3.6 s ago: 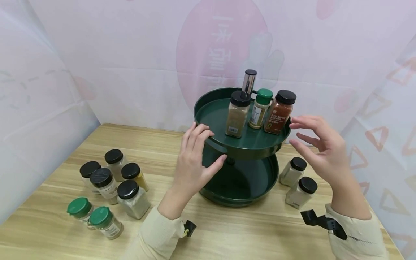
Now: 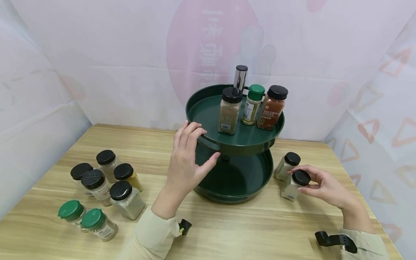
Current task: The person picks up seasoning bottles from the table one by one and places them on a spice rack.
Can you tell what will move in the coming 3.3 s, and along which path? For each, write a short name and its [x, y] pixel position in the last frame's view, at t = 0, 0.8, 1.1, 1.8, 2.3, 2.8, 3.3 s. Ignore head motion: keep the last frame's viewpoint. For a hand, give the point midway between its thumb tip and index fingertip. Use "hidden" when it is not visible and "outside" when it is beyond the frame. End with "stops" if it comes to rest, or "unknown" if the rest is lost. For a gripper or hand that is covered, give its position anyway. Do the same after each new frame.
black-capped bottle of grayish-white seasoning: [294, 185] [293, 185] [293, 185] [293, 169] [296, 155] [303, 133] [297, 114]
right hand: [289, 180] [288, 180] [289, 180] [291, 165] [295, 149] [301, 127] [296, 109]

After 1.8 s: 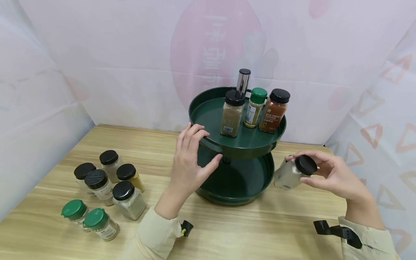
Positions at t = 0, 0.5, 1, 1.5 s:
black-capped bottle of grayish-white seasoning: [294, 172] [298, 158] [305, 137] [300, 118]
right hand: [292, 168] [296, 152] [303, 131] [298, 112]

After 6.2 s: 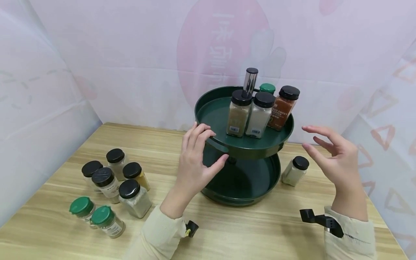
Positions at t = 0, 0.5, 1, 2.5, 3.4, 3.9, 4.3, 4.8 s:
right hand: [300, 138] [297, 150] [292, 155] [287, 163] stops

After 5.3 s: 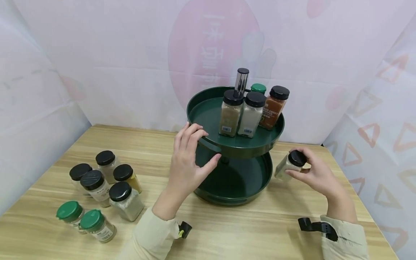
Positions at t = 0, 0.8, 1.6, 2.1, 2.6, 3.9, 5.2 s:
black-capped bottle of cream seasoning: [290, 165] [291, 163] [293, 159] [302, 149] [307, 133] [291, 114] [273, 121]
right hand: [282, 162] [283, 161] [286, 156] [297, 147] [299, 132] [286, 113] [264, 116]

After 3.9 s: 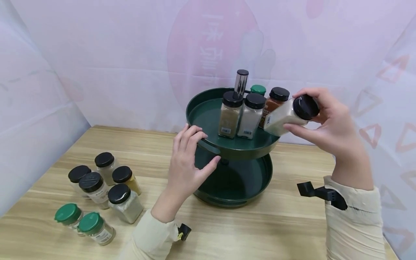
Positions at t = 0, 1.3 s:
black-capped bottle of cream seasoning: [291, 116] [273, 122]
right hand: [286, 114] [264, 117]

